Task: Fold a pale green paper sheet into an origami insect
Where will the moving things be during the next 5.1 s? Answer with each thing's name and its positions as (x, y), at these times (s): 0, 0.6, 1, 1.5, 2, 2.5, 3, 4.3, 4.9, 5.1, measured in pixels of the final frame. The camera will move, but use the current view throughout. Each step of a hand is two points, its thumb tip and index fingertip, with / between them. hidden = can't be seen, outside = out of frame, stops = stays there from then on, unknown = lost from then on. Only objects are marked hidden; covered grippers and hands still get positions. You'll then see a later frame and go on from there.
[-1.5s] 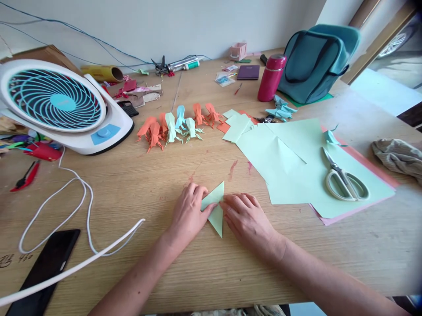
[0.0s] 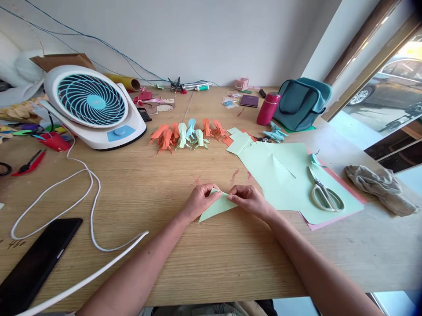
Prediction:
pale green folded origami paper: (218, 205) (217, 209) (214, 208) (217, 212) (226, 199) (228, 191) (226, 187) (216, 185) (217, 187) (218, 189)
left hand: (223, 191)/(217, 200) (221, 191)/(212, 201) (220, 195)/(216, 200) (223, 199)/(219, 204) (222, 194)/(218, 200) (214, 189)/(212, 190) (211, 186)/(208, 191) (199, 180)/(197, 185) stops
right hand: (228, 196)/(233, 202) (225, 199)/(234, 209) (225, 202)/(236, 211) (225, 202)/(230, 209) (231, 190)/(237, 198) (237, 184)/(241, 193) (232, 188)/(236, 196) (228, 197)/(236, 206) (230, 210)/(244, 214) (231, 214)/(245, 217)

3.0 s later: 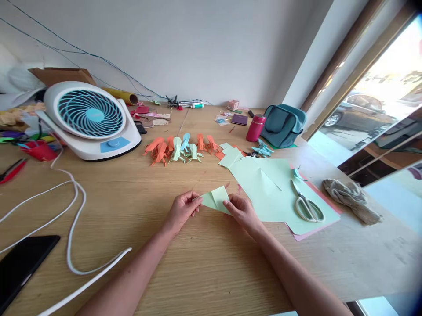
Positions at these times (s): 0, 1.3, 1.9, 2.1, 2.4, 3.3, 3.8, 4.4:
pale green folded origami paper: (217, 199) (207, 197) (209, 199) (210, 201) (216, 218) (217, 238) (220, 240) (222, 240)
left hand: (203, 197)/(200, 203) (192, 192)/(189, 197) (194, 194)/(190, 200) (194, 195)/(190, 200) (203, 206)/(199, 212) (203, 215)/(206, 218) (221, 248)/(221, 233) (222, 241)/(223, 227)
right hand: (222, 200)/(227, 208) (218, 209)/(226, 218) (220, 221)/(234, 225) (222, 225)/(235, 229) (228, 206)/(226, 203) (219, 229)/(218, 228) (227, 226)/(226, 229) (232, 231)/(226, 229)

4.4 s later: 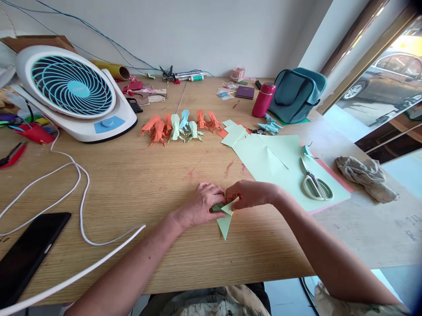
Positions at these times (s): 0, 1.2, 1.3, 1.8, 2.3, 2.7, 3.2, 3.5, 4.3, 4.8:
left hand: (225, 218)/(226, 205) (226, 214)/(224, 210) (228, 214)/(223, 211) (212, 204)/(211, 205) (208, 202)/(207, 206) (208, 202)/(207, 205) (208, 201)/(206, 205) stops
right hand: (235, 209)/(229, 207) (226, 217)/(231, 211) (226, 216)/(230, 213) (226, 214)/(235, 215) (229, 212)/(233, 215) (227, 207)/(235, 214) (227, 202)/(234, 212) stops

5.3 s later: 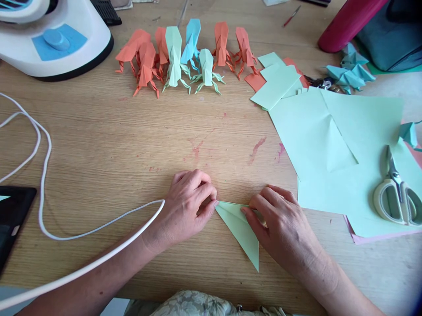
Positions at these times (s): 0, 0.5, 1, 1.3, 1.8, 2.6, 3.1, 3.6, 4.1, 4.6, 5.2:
left hand: (213, 197)/(212, 202) (212, 197)/(212, 202) (212, 197)/(212, 201) (208, 197)/(210, 201) (210, 224)/(227, 213) (212, 240)/(228, 220) (212, 237)/(228, 220) (211, 236)/(228, 220) (212, 237)/(228, 220) (212, 234)/(228, 217) (232, 249)/(232, 214)
right hand: (247, 205)/(256, 218) (248, 203)/(255, 216) (247, 203)/(254, 216) (248, 204)/(255, 216) (247, 203)/(254, 215) (248, 203)/(255, 216) (248, 203)/(255, 216) (247, 203)/(255, 216) (250, 203)/(254, 215) (252, 203)/(255, 211) (254, 202)/(254, 208)

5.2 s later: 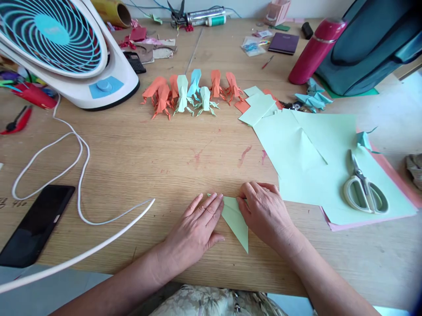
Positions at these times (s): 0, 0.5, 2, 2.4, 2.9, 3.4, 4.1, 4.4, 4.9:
pale green folded origami paper: (234, 217) (235, 218) (238, 216) (239, 213) (238, 215) (237, 214) (237, 213) (239, 215) (243, 219)
left hand: (226, 235)/(226, 206) (228, 238)/(228, 207) (236, 255)/(238, 213) (235, 255)/(238, 212) (232, 249)/(231, 208) (231, 246)/(231, 207) (234, 248)/(232, 208) (232, 219)/(231, 205) (234, 212)/(234, 202)
right hand: (243, 196)/(244, 201) (248, 198)/(246, 201) (257, 201)/(252, 202) (251, 231)/(240, 218) (253, 232)/(241, 218) (252, 230)/(239, 217) (247, 233)/(242, 216) (248, 234)/(240, 216) (260, 234)/(255, 225)

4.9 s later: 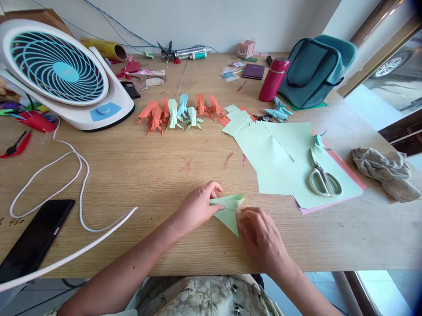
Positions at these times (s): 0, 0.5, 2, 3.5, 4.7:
pale green folded origami paper: (229, 211) (231, 212) (230, 213) (230, 225) (225, 212)
left hand: (221, 206)/(221, 198) (231, 215)/(223, 214) (232, 217)/(218, 218) (235, 222)/(218, 222) (231, 212)/(219, 214)
right hand: (243, 222)/(239, 214) (233, 212)/(241, 220) (232, 214)/(237, 220) (237, 208)/(242, 213) (231, 214)/(236, 218)

